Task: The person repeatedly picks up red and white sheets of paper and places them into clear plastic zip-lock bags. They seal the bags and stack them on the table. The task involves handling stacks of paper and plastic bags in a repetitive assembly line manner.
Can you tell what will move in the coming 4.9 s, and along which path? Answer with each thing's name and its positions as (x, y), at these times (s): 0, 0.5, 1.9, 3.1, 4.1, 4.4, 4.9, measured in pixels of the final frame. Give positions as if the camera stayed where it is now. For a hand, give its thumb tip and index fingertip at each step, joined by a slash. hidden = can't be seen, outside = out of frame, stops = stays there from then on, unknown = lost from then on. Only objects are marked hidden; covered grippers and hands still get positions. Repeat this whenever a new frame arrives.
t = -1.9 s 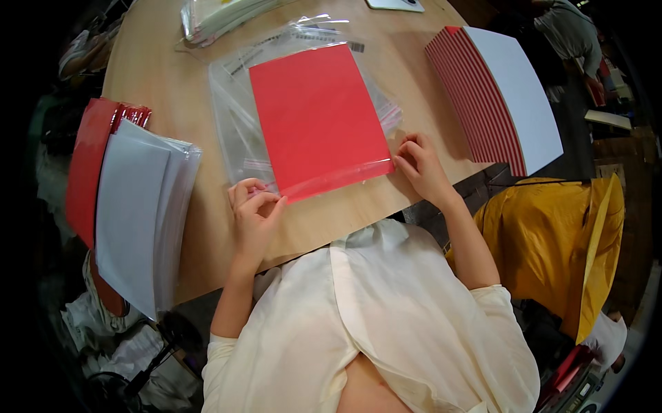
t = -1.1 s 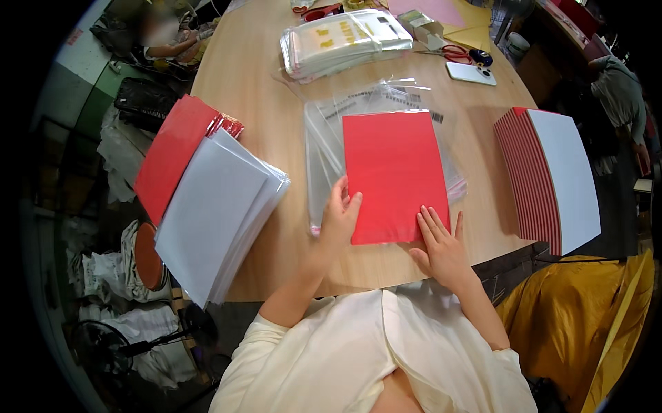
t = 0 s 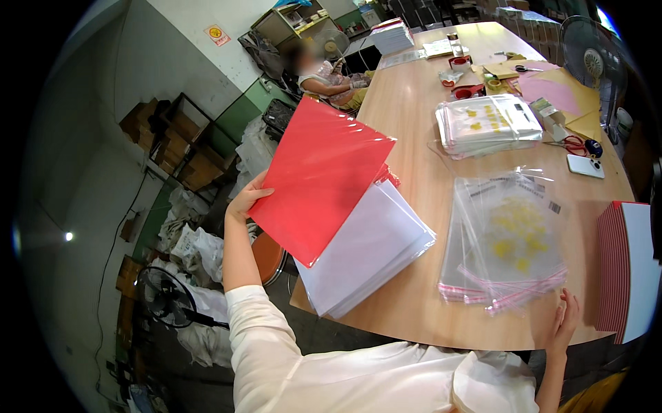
red paper packed in a clear bag: (319, 176) (331, 193) (323, 181) stops
bunch of white paper sheets: (639, 268) (639, 268) (652, 249) (651, 248) (648, 254) hidden (614, 248)
left hand: (273, 191)/(278, 166) (291, 200)/(301, 184) (588, 320)/(605, 292) (617, 314)/(633, 267) unknown
right hand: (562, 308)/(567, 291) (561, 301)/(566, 285) (642, 274)/(638, 275) (645, 275)/(640, 275) unknown

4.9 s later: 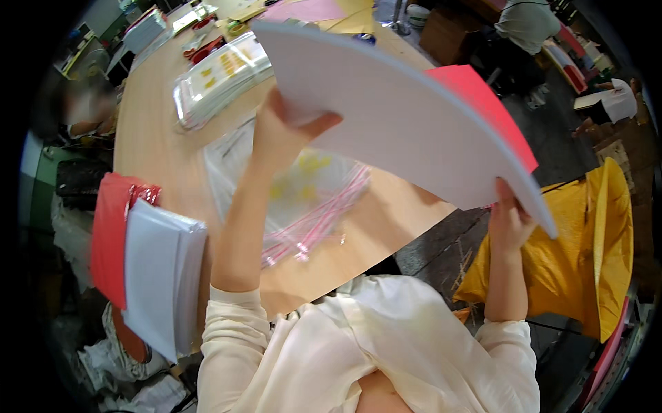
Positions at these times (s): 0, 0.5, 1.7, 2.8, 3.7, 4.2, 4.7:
bunch of white paper sheets: (409, 124) (344, 203) (391, 247) (365, 246) (368, 243) (366, 243) (359, 241)
clear self-seal plastic bag: (295, 188) (295, 188) (277, 175) (278, 180) stops
left hand: (337, 122)/(301, 79) (302, 198)/(281, 175) (290, 225)/(284, 201) (280, 253)/(263, 238) (284, 266)/(279, 254) (284, 264)/(282, 256) (288, 260)/(294, 258)
right hand: (499, 184)/(502, 173) (404, 225)/(400, 209) (438, 271)/(439, 258) (414, 267)/(411, 259) (414, 267)/(417, 256) (413, 268)/(414, 255) (406, 263)/(406, 251)

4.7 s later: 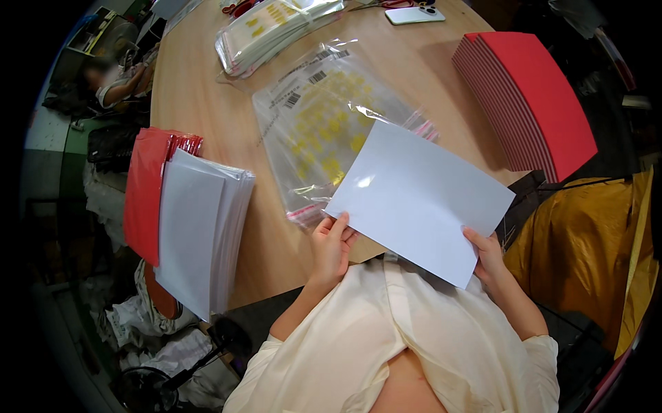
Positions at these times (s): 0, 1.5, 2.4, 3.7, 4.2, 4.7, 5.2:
bunch of white paper sheets: (419, 200) (382, 177) (367, 162) (349, 160) stops
clear self-seal plastic bag: (339, 132) (358, 147) (360, 152) (347, 157) stops
thin adhesive backing strip: hidden hidden hidden (395, 225) (392, 227) (478, 218) hidden
left hand: (343, 214)/(348, 212) (389, 223)/(391, 215) (392, 225)/(401, 211) (352, 255)/(333, 225) (347, 252)/(343, 241) (330, 249)/(327, 247) (328, 248)/(324, 248)
right hand: (465, 229)/(465, 217) (431, 210)/(430, 215) (422, 209)/(420, 215) (359, 250)/(359, 244) (359, 251)/(361, 247) (503, 217)/(501, 212) (466, 226)/(471, 215)

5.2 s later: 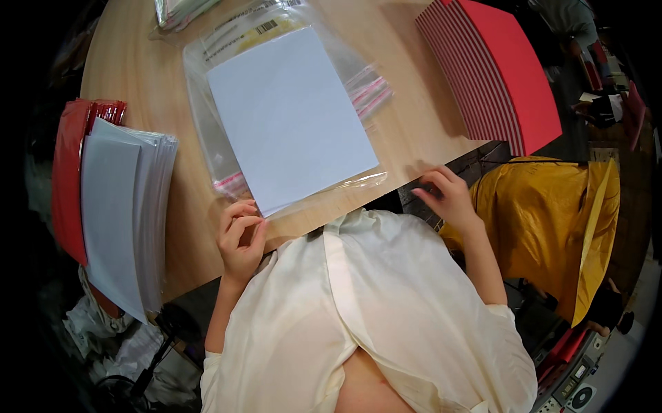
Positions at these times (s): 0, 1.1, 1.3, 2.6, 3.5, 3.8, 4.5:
bunch of white paper sheets: (292, 119) (292, 119) (282, 111) (145, 140) (119, 235) (119, 230) (114, 216)
clear self-seal plastic bag: (291, 117) (284, 109) (281, 107) (149, 137) (119, 234) (120, 229) (115, 216)
left hand: (264, 221)/(260, 222) (281, 205)/(263, 171) (311, 212)/(291, 166) (136, 257)/(127, 216) (120, 274)/(110, 273) (115, 265)/(106, 263) (97, 255)/(87, 264)
right hand: (419, 194)/(425, 182) (360, 170)/(364, 130) (346, 184)/(340, 141) (193, 160)/(178, 138) (155, 146)/(143, 99) (118, 155)/(117, 127) (111, 122)/(121, 87)

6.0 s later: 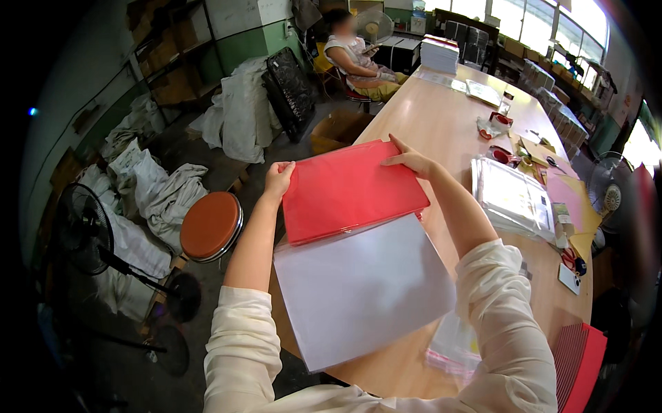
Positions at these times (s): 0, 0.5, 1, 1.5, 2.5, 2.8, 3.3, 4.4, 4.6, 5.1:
bunch of white paper sheets: (362, 289) (362, 289) (362, 289) (362, 289) (361, 281) (390, 287) stops
clear self-seal plastic bag: (362, 289) (362, 289) (362, 289) (362, 289) (361, 281) (390, 287) stops
left hand: (293, 161)/(290, 164) (294, 160)/(291, 166) (302, 237)/(278, 195) (309, 244)/(285, 197) (287, 293)/(292, 284) (335, 382)/(328, 368) (514, 404)/(521, 397) (555, 409)/(570, 382) stops
right hand: (384, 158)/(389, 139) (379, 150)/(383, 145) (435, 224)/(424, 170) (425, 210)/(410, 186) (444, 274)/(440, 260) (501, 347)/(512, 328) (568, 389)/(576, 386) (576, 390)/(577, 385) stops

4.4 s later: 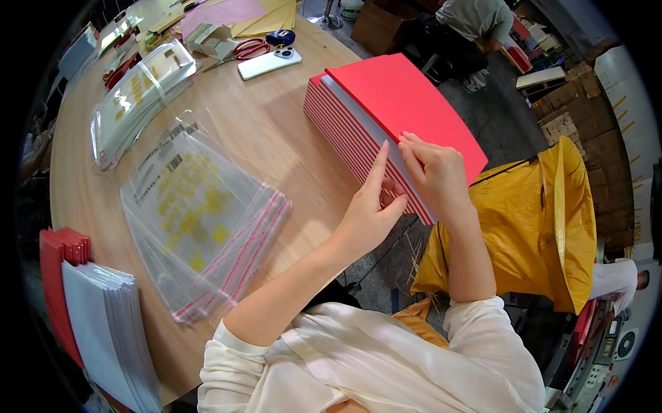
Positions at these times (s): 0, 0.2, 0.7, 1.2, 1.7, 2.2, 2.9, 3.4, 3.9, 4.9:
bunch of red paper sheets: (409, 108) (407, 109) (407, 109) (407, 109) (405, 109) (404, 109) (421, 114) (429, 105) (437, 42) (252, 220)
left hand: (403, 199)/(384, 147) (405, 199)/(382, 147) (401, 198)/(382, 147) (403, 201)/(381, 145) (414, 202)/(389, 151) (416, 203)/(380, 146) (438, 176)/(434, 148) (262, 232)/(254, 202) (204, 275)/(188, 253) (174, 258)/(153, 238)
right hand: (406, 149)/(404, 140) (406, 148)/(405, 141) (406, 146)/(405, 144) (406, 145)/(405, 146) (405, 145)/(405, 143) (407, 146)/(406, 142) (453, 189)/(459, 156) (483, 140)/(479, 120) (519, 69)/(519, 48) (314, 234)/(310, 219)

